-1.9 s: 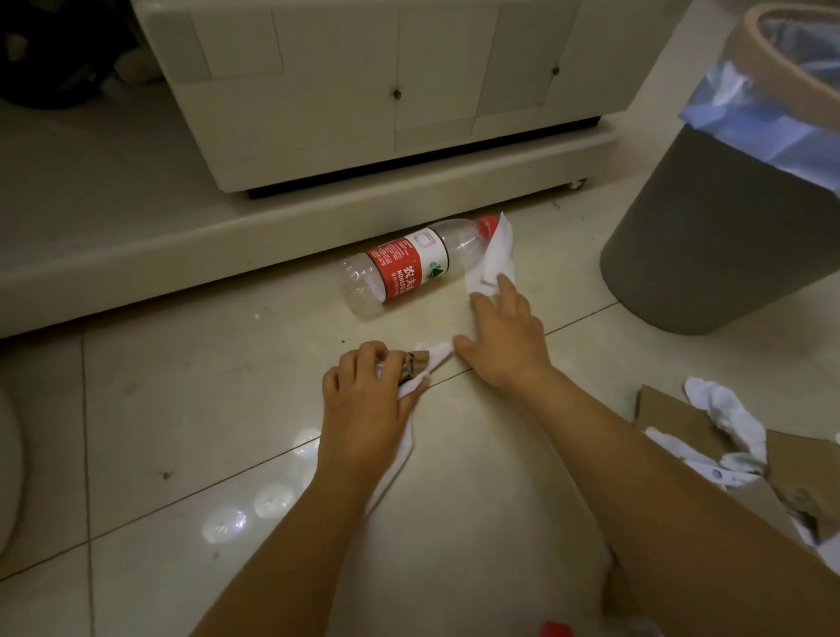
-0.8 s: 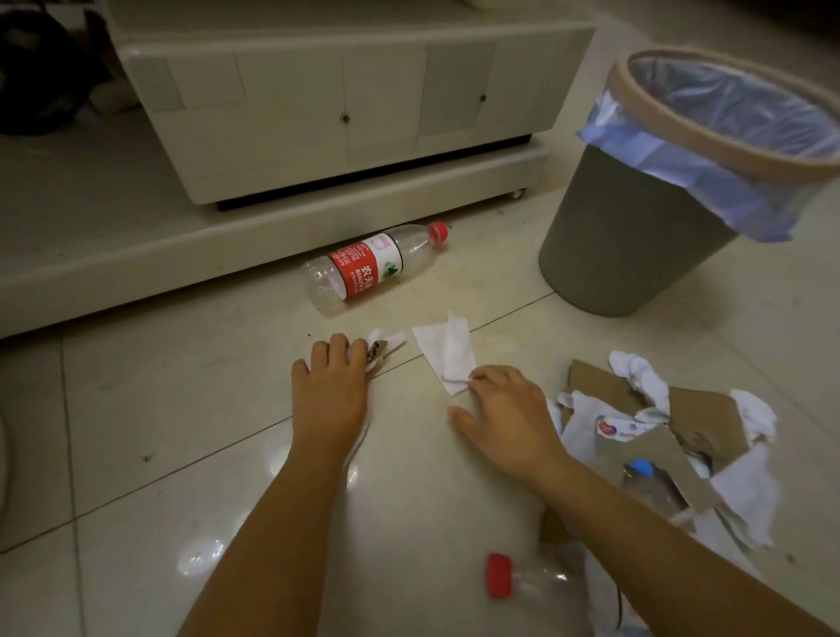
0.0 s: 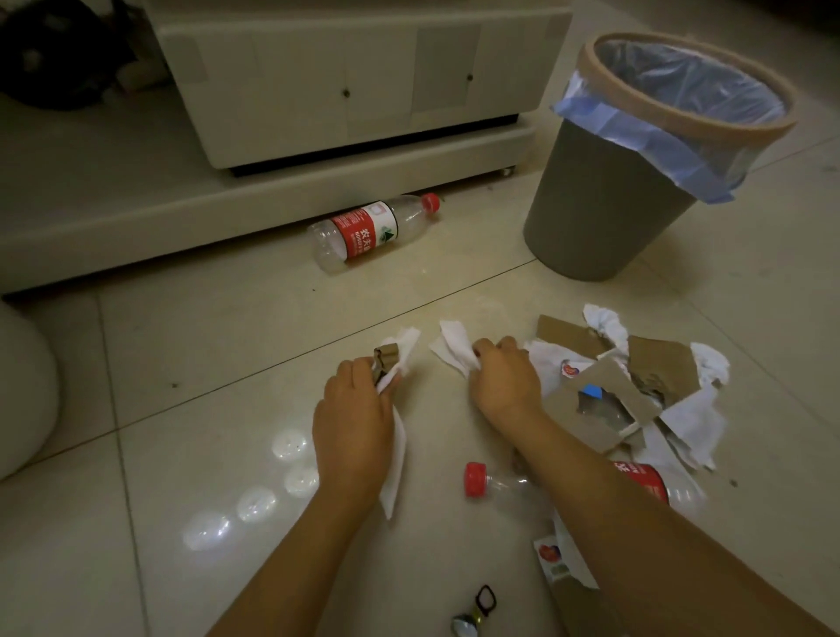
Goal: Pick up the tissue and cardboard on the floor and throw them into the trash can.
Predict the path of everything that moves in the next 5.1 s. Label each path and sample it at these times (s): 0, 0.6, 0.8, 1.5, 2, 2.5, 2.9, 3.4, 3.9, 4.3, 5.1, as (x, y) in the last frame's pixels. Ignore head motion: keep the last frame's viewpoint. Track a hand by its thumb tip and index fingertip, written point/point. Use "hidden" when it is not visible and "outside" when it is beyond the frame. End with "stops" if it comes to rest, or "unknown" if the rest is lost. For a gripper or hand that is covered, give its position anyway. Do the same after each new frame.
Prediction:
white tissue bunched with a cardboard scrap: (391, 365) (224, 390) (54, 394) outside outside hidden hidden hidden hidden hidden hidden
white tissue sheet: (457, 348) (309, 365) (213, 359) outside hidden outside outside hidden hidden hidden hidden
small brown cardboard scrap: (474, 447) (357, 459) (216, 526) hidden hidden hidden hidden hidden hidden hidden hidden
left hand: (378, 381)/(376, 375) (216, 406)/(194, 380) (28, 424)/(20, 389) unknown
right hand: (475, 367)/(477, 349) (322, 398)/(317, 358) (208, 414)/(191, 384) unknown

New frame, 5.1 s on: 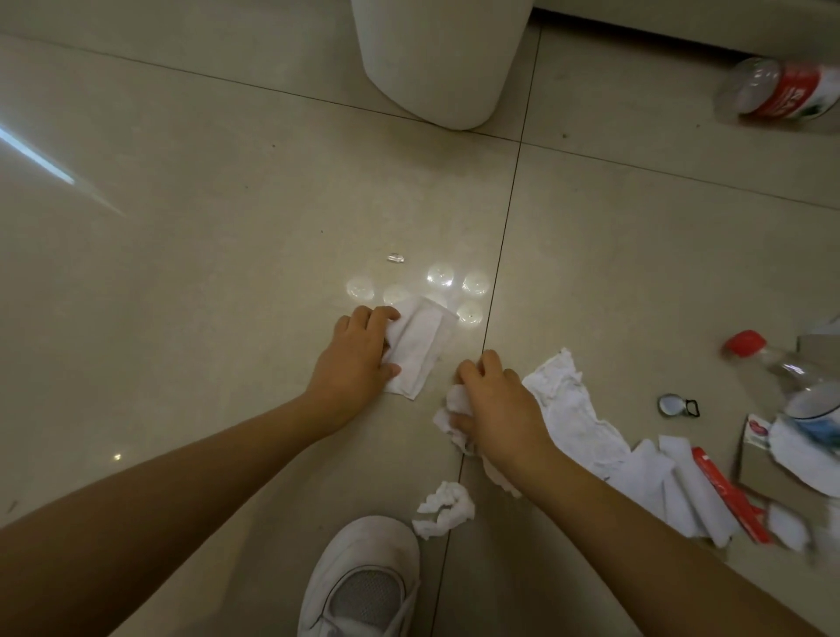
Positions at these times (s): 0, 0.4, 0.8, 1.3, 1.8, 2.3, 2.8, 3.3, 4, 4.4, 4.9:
folded square white tissue: (417, 345) (409, 349) (373, 350) (364, 370) (374, 362) (417, 352) (401, 342) (407, 283) outside outside outside
ragged white tissue: (466, 427) (494, 435) (468, 445) (455, 456) (486, 466) (492, 431) (464, 406) (494, 361) outside outside hidden
small crumpled tissue scrap: (444, 510) (444, 510) (444, 510) (435, 510) (450, 400) (467, 432) (430, 425) (481, 316) outside outside hidden
long wrinkled white tissue: (574, 414) (574, 414) (574, 414) (574, 414) (574, 414) (574, 414) (574, 414) (505, 433) (494, 326) stops
left hand: (399, 361)/(394, 313) (365, 340)/(385, 323) (334, 348)/(347, 325) (325, 371)/(339, 344) (334, 364)/(351, 336) (384, 353)/(397, 327) (368, 343)/(378, 316) (371, 287)/(381, 258) outside outside outside
right hand: (449, 414)/(456, 374) (478, 375)/(471, 363) (446, 391)/(436, 371) (425, 534)/(404, 459) (452, 414)/(451, 385) (503, 449)/(471, 415) (448, 421)/(422, 399) (490, 325)/(468, 319) outside outside outside

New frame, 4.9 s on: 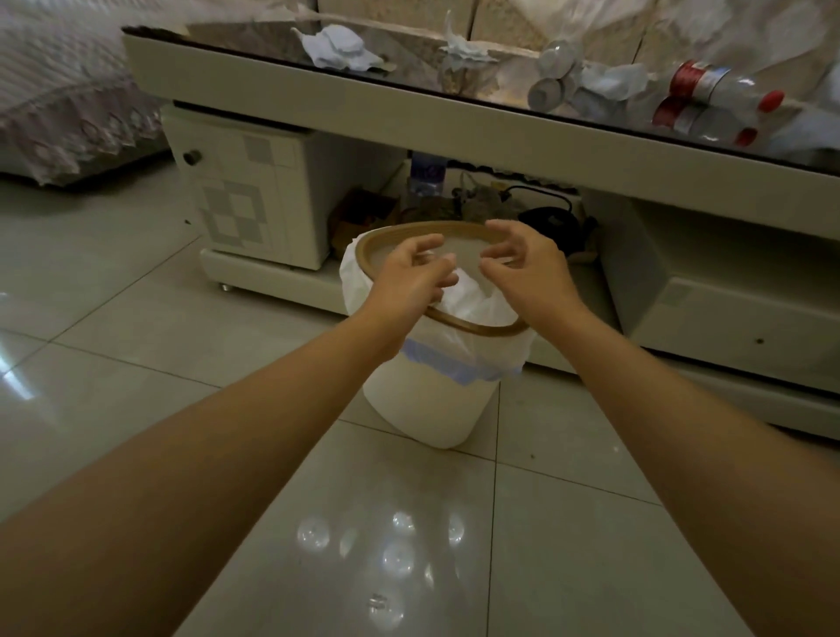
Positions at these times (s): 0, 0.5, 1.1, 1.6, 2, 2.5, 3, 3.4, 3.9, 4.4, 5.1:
long wrinkled white tissue: outside outside outside outside outside outside outside outside outside outside (599, 615)
red packaging strip: outside outside outside outside outside outside outside outside outside outside (669, 609)
cardboard piece with a red logo: outside outside outside outside outside outside outside outside outside outside (673, 584)
left hand: (451, 257)/(444, 239) (514, 453)/(507, 412) outside outside outside outside outside outside outside outside (576, 568)/(573, 539)
right hand: (483, 257)/(485, 219) (527, 461)/(522, 434) outside outside outside outside outside outside outside outside outside/(700, 635)

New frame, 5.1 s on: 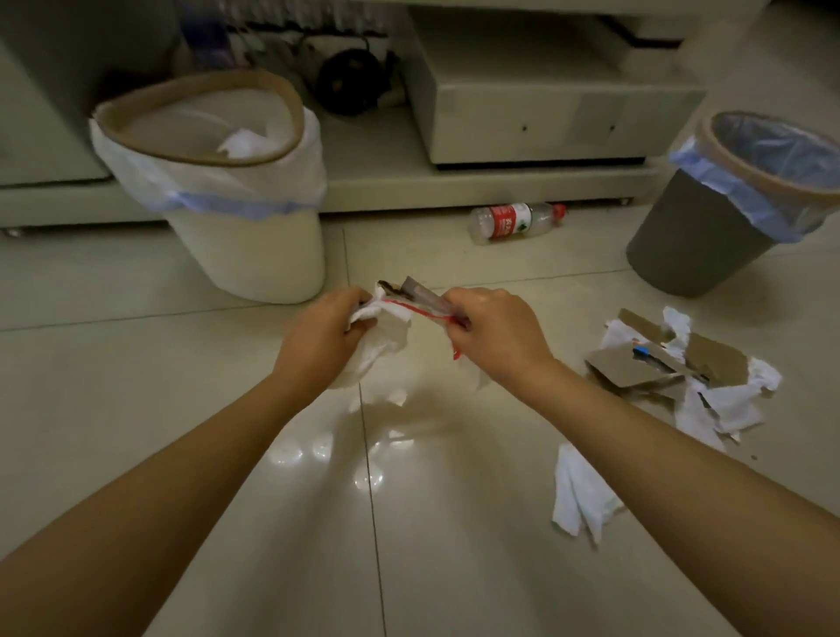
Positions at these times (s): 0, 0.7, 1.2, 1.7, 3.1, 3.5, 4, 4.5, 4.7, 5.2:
long wrinkled white tissue: (375, 328) (177, 82) (216, 126) (236, 137) stops
flat white tissue sheet: (367, 355) (219, 128) (234, 158) hidden hidden hidden hidden hidden hidden hidden
red packaging strip: (433, 315) (182, 30) (211, 73) (206, 131) stops
cardboard piece with a red logo: (428, 297) (215, 32) (231, 89) (240, 127) hidden hidden hidden hidden hidden hidden
clear plastic bottle with red cap and label: (632, 412) (632, 412) (632, 412) (632, 412) (632, 412) (632, 412) (613, 425) stops
creased white tissue: (583, 493) (583, 493) (583, 493) (583, 493) (583, 493) (583, 493) (594, 499) (596, 363) (593, 358) (612, 338)
blue blister pack with cardboard backing: (640, 364) (640, 364) (640, 364) (640, 364) (640, 364) (640, 364) (640, 364) (633, 368) (630, 365) (672, 360)
left hand: (370, 316)/(370, 301) (199, 70)/(197, 59) (248, 125)/(210, 95) (218, 100)/(194, 87) (572, 399)/(576, 349) (594, 470)/(582, 421) (598, 484)/(597, 458) (590, 356)/(584, 351) (586, 354)/(575, 345) (602, 328)/(591, 316)
right hand: (452, 317)/(447, 319) (237, 55)/(244, 76) (249, 98)/(258, 109) (239, 101)/(250, 101) (590, 391)/(600, 359) (625, 431)/(643, 399) (617, 435)/(638, 410) (647, 396)/(640, 376) (629, 384)/(637, 351) (681, 345)/(686, 351)

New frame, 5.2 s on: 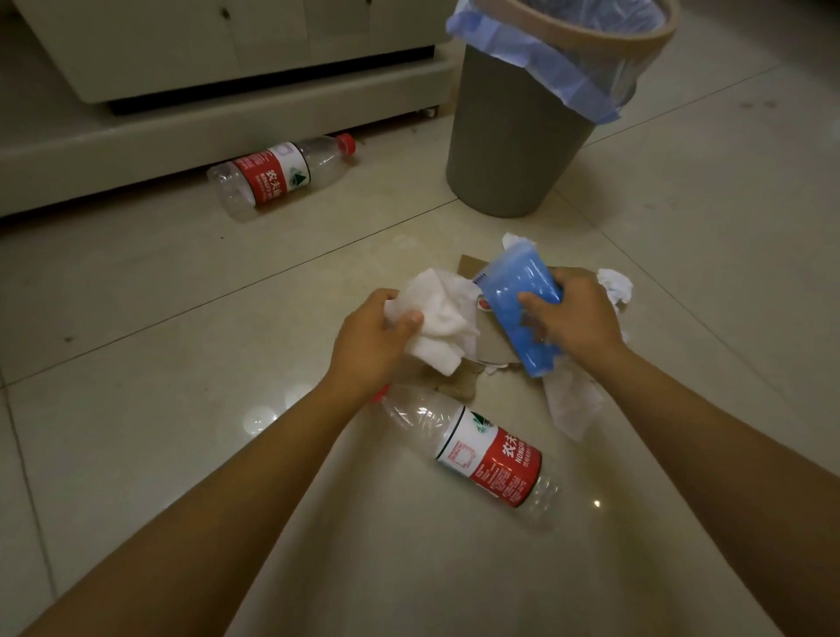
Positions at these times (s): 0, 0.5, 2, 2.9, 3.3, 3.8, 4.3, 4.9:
creased white tissue: (437, 317) (456, 346) outside hidden hidden outside hidden hidden
blue blister pack with cardboard backing: (521, 309) (521, 346) outside hidden outside outside outside outside
cardboard strip with white tissue on it: (470, 273) (472, 287) outside hidden outside hidden hidden hidden
left hand: (420, 308)/(405, 290) (457, 336)/(430, 325) outside unknown
right hand: (524, 293)/(532, 297) (502, 343)/(517, 343) outside unknown

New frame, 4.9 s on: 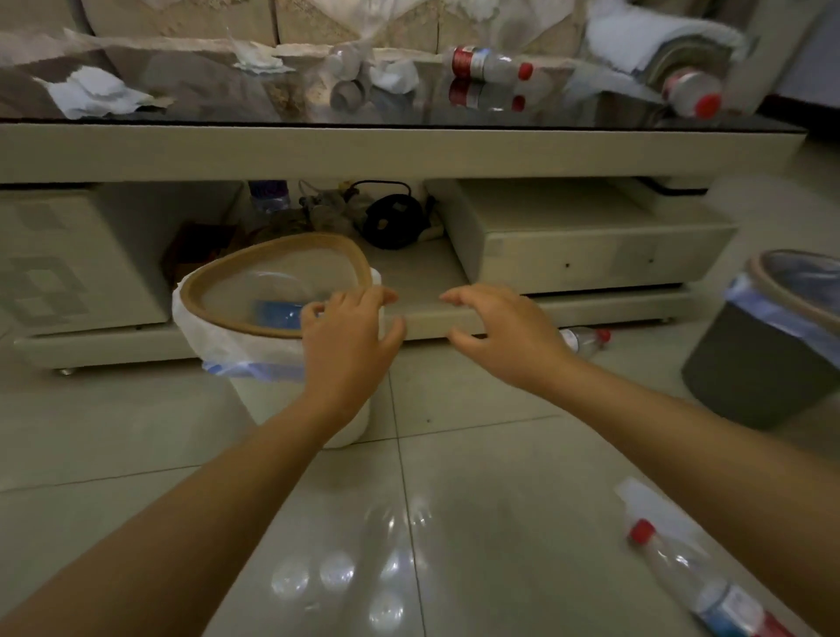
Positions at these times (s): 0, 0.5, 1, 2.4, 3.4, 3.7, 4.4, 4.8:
torn brown cardboard sheet: hidden hidden hidden outside (820, 503) (791, 458) (776, 413) (722, 423)
twisted white tissue: (792, 471) (792, 471) (792, 471) (792, 471) (738, 537) (717, 496) (695, 484) (695, 484)
crumpled white tissue ball: outside outside outside outside outside outside outside (813, 518)
folded white tissue: hidden hidden hidden (789, 575) (768, 554) (781, 536) (754, 574) (787, 530)
thin white tissue sheet: hidden outside outside outside outside outside (807, 613) (811, 562)
left hand: (400, 312)/(393, 294) (589, 399)/(572, 370) (741, 482)/(710, 438) (755, 552)/(726, 495) (742, 523)/(715, 497) (697, 456)/(672, 448) (665, 413)/(669, 425) (628, 424)/(624, 438)
right hand: (448, 326)/(440, 290) (656, 420)/(646, 381) (831, 532)/(805, 477) (807, 620)/(807, 607) (768, 562)/(770, 499) (799, 535)/(806, 534) (765, 590)/(769, 587) (779, 534)/(791, 538)

